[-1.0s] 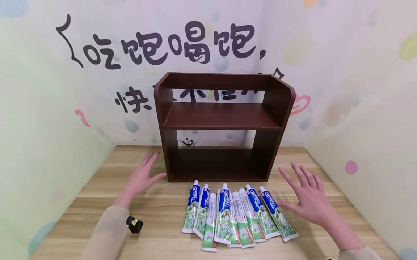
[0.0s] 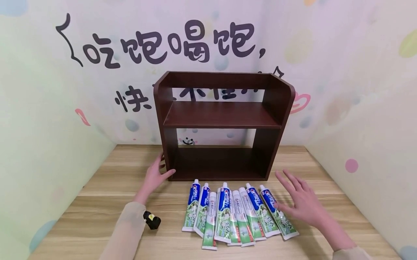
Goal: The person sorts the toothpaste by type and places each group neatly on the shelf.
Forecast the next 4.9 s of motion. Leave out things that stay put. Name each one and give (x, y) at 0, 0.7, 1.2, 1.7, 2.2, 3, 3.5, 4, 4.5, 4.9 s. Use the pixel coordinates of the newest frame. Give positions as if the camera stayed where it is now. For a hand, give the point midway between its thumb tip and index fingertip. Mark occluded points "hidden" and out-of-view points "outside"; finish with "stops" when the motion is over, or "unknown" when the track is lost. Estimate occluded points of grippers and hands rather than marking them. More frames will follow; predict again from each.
blue and green toothpaste tube: (278, 212) (278, 212) (278, 212) (278, 212) (277, 212) (276, 212) (277, 211) (272, 203) (263, 187) (256, 171)
left hand: (169, 160) (169, 164) (169, 165) (170, 166) stops
right hand: (274, 188) (271, 192) (270, 193) (270, 196) (268, 203) (268, 201) (272, 200) (268, 192) (260, 176) (255, 161)

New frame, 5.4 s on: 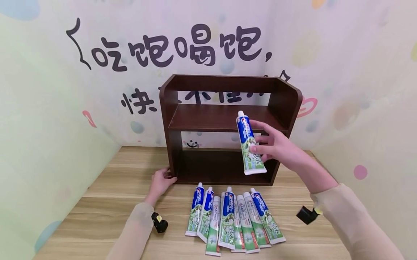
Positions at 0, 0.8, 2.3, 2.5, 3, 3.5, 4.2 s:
blue and green toothpaste tube: (249, 144) (224, 111) (198, 99) (192, 100) (191, 105) (190, 106) (183, 112)
right hand: (248, 134) (227, 104) (199, 94) (193, 96) (191, 102) (189, 105) (185, 112)

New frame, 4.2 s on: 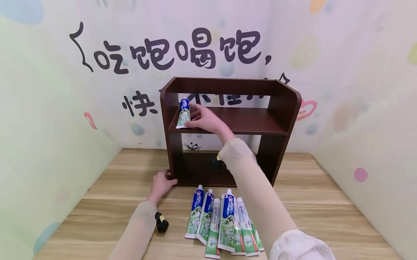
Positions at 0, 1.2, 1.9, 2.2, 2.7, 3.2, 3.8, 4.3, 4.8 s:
right hand: (186, 114) (181, 120) (181, 120) (181, 119) (186, 115) (205, 123) (229, 145) (250, 165) (257, 182)

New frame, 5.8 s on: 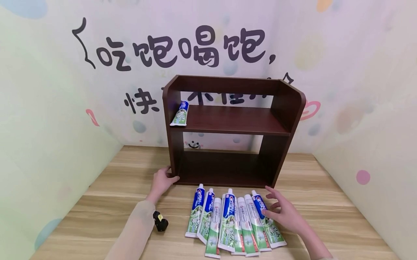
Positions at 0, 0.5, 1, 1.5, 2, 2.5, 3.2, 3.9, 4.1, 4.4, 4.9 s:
left hand: (174, 171) (175, 160) (174, 160) (174, 160) (174, 161) (173, 159) (171, 156) (174, 154) (174, 154) stops
right hand: (262, 198) (260, 207) stops

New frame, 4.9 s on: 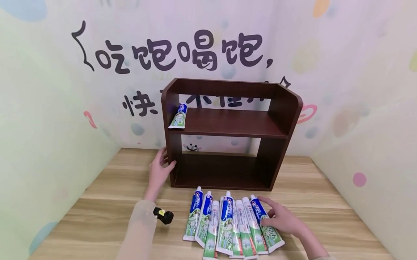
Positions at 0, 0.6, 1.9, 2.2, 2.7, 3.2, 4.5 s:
blue and green toothpaste tube: (265, 223) (263, 217) (249, 188) (245, 177) (241, 160) (236, 147) (224, 121)
right hand: (257, 209) (258, 203) (249, 174) (245, 164) (240, 147) (236, 135) (225, 110)

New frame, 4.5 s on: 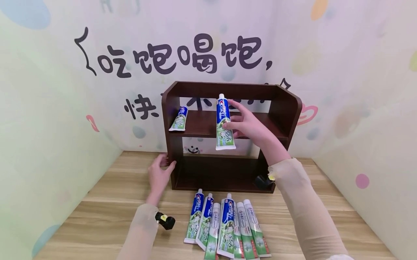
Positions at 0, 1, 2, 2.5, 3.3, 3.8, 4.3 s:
blue and green toothpaste tube: (224, 123) (214, 113) (207, 113) (207, 116) (205, 117) stops
right hand: (224, 112) (216, 107) (206, 110) (204, 115) (202, 119) stops

